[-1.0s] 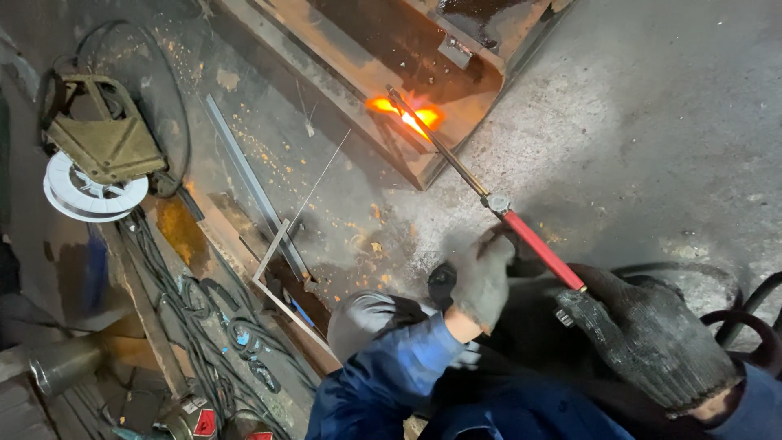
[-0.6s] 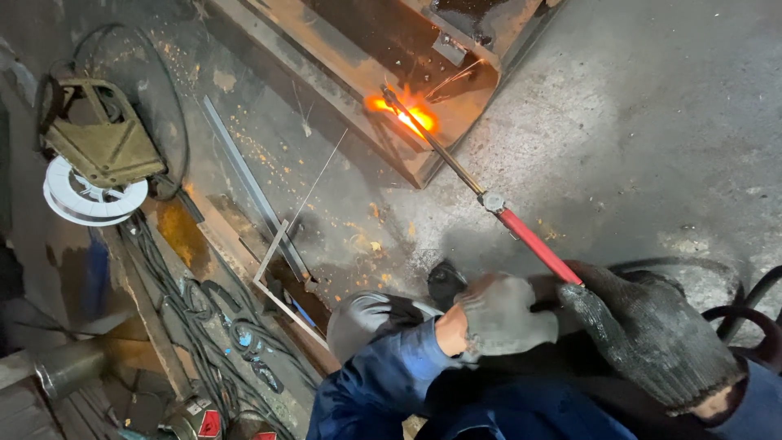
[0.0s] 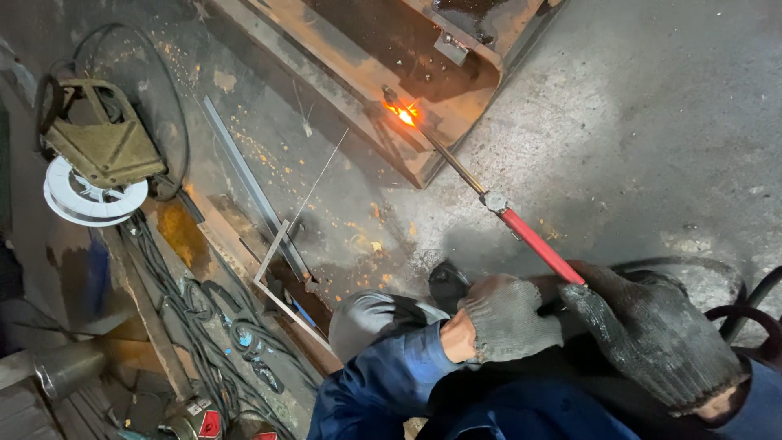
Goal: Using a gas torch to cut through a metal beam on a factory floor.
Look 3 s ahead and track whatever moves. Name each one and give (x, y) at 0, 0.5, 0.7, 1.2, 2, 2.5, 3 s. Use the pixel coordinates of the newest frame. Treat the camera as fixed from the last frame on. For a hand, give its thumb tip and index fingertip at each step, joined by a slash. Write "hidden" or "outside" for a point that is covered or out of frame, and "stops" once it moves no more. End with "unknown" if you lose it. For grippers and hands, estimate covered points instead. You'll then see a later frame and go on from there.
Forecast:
left hand: (562, 327)/(558, 301) (562, 326)/(552, 308) (559, 327)/(549, 312) (565, 331)/(555, 306) (530, 252)/(490, 194) (521, 219)/(509, 184) (518, 220)/(509, 195)
right hand: (570, 296)/(567, 265) (572, 297)/(571, 264) (580, 299)/(570, 264) (576, 298)/(570, 270) (570, 303)/(576, 278) (569, 306)/(576, 272) (568, 311)/(570, 268)

